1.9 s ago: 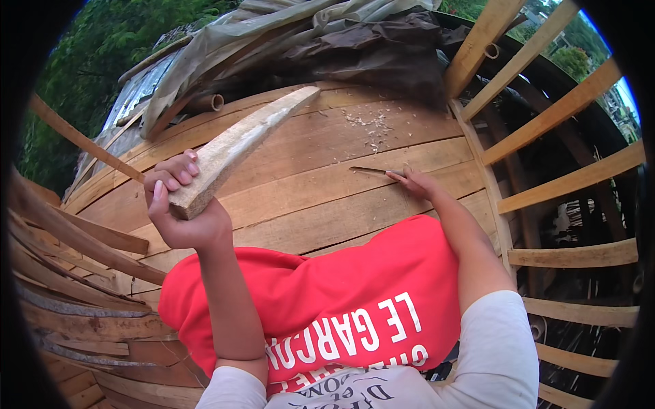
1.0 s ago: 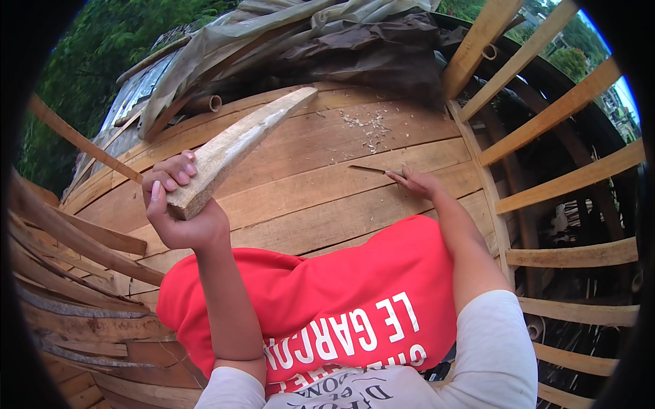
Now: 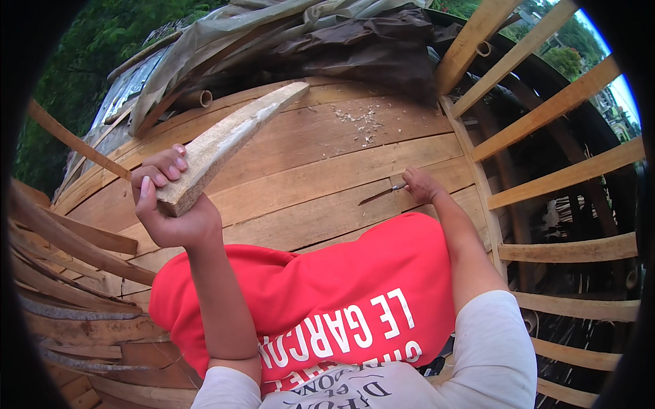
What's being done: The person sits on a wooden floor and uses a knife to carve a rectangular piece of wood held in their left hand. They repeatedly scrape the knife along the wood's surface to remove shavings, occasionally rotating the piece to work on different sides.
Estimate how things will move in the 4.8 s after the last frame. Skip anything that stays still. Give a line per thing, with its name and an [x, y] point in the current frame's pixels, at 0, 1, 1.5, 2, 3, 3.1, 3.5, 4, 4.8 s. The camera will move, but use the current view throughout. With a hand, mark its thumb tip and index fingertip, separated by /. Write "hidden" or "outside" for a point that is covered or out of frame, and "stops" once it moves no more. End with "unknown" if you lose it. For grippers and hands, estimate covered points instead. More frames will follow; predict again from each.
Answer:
small metal knife: [387, 192] [397, 177] [395, 193] [409, 166] [350, 158] [342, 159] [353, 158] [354, 160] [383, 141]
right hand: [407, 187]/[407, 180] [418, 182]/[421, 176] [418, 186]/[420, 179] [426, 178]/[430, 172] [383, 172]/[361, 157] [377, 172]/[351, 160] [386, 175]/[364, 161] [388, 172]/[367, 161] [401, 158]/[398, 143]

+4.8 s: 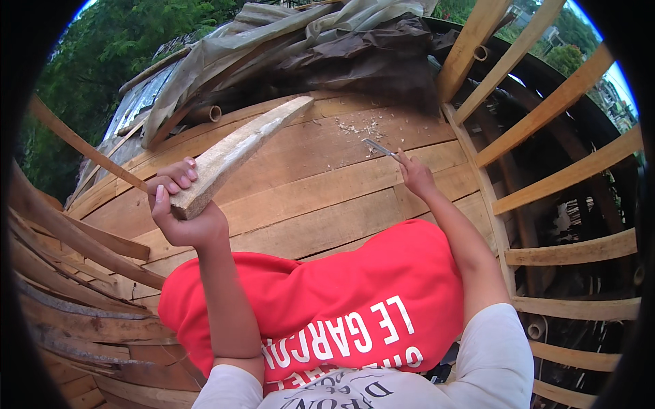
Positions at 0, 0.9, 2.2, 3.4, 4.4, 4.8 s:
long pale piece of wood: [239, 147] [250, 149] [261, 152] [264, 150] [266, 146] [273, 144]
small metal knife: [386, 151] [251, 159] [307, 125] [237, 176] [280, 135] [281, 142]
left hand: [163, 192]/[171, 192] [169, 201]/[192, 213] [168, 214]/[197, 233] [185, 211]/[211, 226] [179, 206]/[207, 221] [187, 204]/[214, 223]
right hand: [404, 167]/[400, 152] [272, 164]/[288, 192] [323, 141]/[331, 165] [279, 163]/[289, 186] [304, 142]/[306, 162] [303, 142]/[302, 161]

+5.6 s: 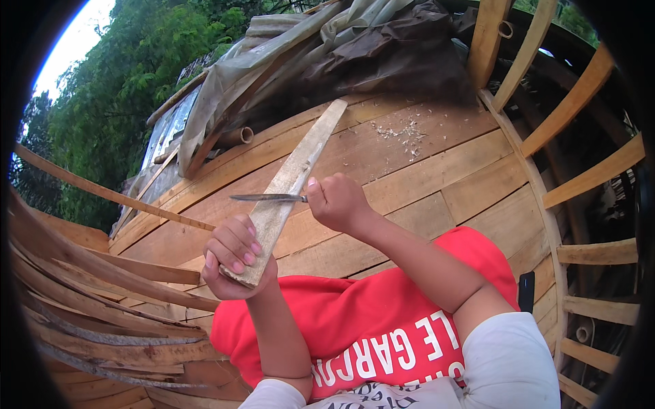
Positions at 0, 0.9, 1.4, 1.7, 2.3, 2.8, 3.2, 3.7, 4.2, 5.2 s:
long pale piece of wood: [289, 184] [288, 184] [292, 180] [300, 177] [293, 181] [316, 175] [289, 180] [293, 175] [291, 177] [288, 183]
small metal knife: [278, 197] [283, 191] [303, 158] [313, 152] [300, 156] [334, 140] [296, 158] [313, 152] [309, 153] [314, 156]
left hand: [207, 257]/[237, 270] [215, 258]/[241, 273] [205, 254]/[234, 266] [212, 253]/[239, 269] [210, 256]/[236, 272] [229, 255]/[261, 269] [206, 253]/[231, 269] [201, 247]/[228, 264] [204, 252]/[228, 269] [186, 249]/[208, 259]
right hand: [315, 180]/[325, 198] [318, 170]/[325, 191] [329, 161]/[334, 185] [331, 157]/[335, 181] [327, 158]/[332, 183] [358, 141]/[357, 164] [324, 158]/[330, 183] [339, 147]/[341, 171] [331, 154]/[340, 177] [324, 173]/[334, 184]

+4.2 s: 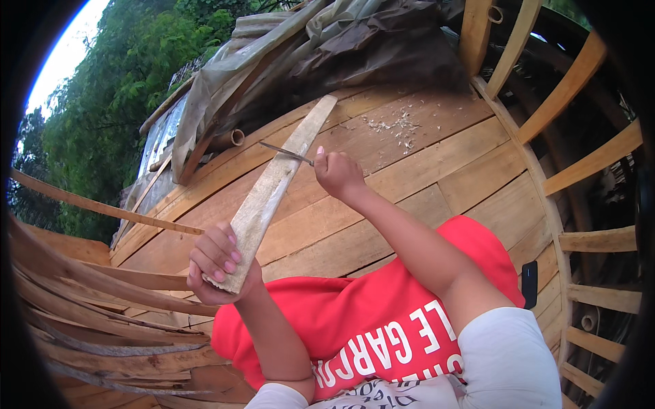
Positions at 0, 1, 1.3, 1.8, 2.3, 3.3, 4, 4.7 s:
long pale piece of wood: [272, 184] [271, 189] [278, 186] [269, 187] [271, 189] [266, 195] [253, 204] [260, 195]
small metal knife: [295, 155] [299, 159] [305, 155] [274, 177] [294, 157] [312, 155] stops
left hand: [193, 265]/[217, 279] [177, 262]/[199, 270] [189, 254]/[209, 264] [185, 252]/[203, 265] [181, 258]/[201, 271] [184, 257]/[206, 272] [201, 256]/[226, 271] [203, 251]/[228, 266]
right hand: [316, 155]/[328, 177] [309, 175]/[321, 185] [312, 171]/[324, 181] [303, 179]/[315, 186] [305, 175]/[321, 182] [309, 170]/[322, 180] [327, 151]/[338, 175] [328, 145]/[336, 167]

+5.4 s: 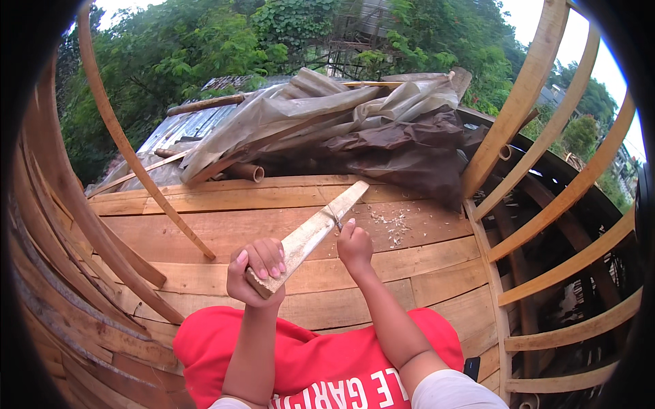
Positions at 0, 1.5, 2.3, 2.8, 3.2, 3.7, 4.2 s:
long pale piece of wood: [312, 231] [308, 231] [305, 237] [295, 233] [318, 234] [307, 228] [295, 228]
small metal knife: [335, 218] [334, 219] [351, 216] [304, 235] [337, 219] [303, 238] [307, 218]
left hand: [238, 254]/[256, 278] [244, 254]/[260, 279] [238, 258]/[257, 285] [230, 259]/[251, 282] [242, 264]/[260, 288] [228, 258]/[244, 285] [214, 253]/[230, 278]
right hand: [345, 221]/[339, 240] [346, 224]/[341, 244] [357, 219]/[352, 238] [334, 228]/[332, 249] [347, 220]/[342, 240] [331, 227]/[327, 247] [318, 232]/[322, 247]

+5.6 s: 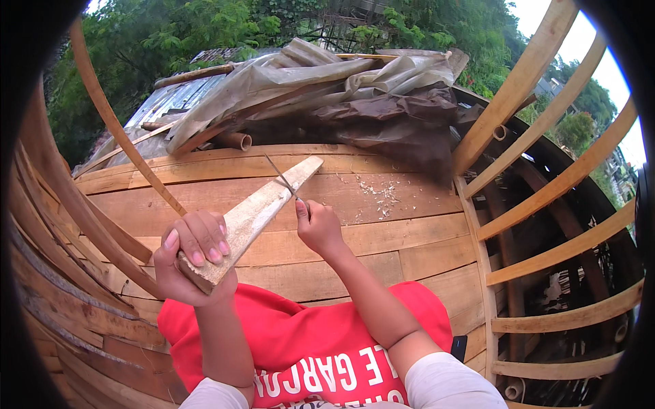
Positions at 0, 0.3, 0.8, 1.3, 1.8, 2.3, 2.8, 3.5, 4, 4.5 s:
long pale piece of wood: [256, 213] [252, 209] [261, 214] [244, 232] [245, 239] [269, 231] [297, 234] [282, 245] [296, 249] [294, 247]
small metal knife: [290, 187] [284, 185] [297, 187] [281, 194] [283, 198] [280, 197] [293, 201] [287, 197] [296, 198] [300, 195]
left hand: [166, 236]/[187, 266] [173, 237]/[196, 267] [182, 248]/[213, 274] [110, 283]/[147, 302] [133, 322]/[128, 262] [202, 272]/[173, 261] [229, 276]/[192, 268] [247, 279]/[203, 273] [270, 289]/[230, 282] [255, 289]/[214, 280]
right hand: [290, 208]/[300, 219] [293, 207]/[305, 220] [297, 201]/[306, 215] [295, 206]/[309, 227] [292, 210]/[298, 234] [304, 208]/[299, 231] [314, 208]/[311, 227] [313, 206]/[312, 224] [325, 205]/[323, 224] [322, 204]/[319, 223]

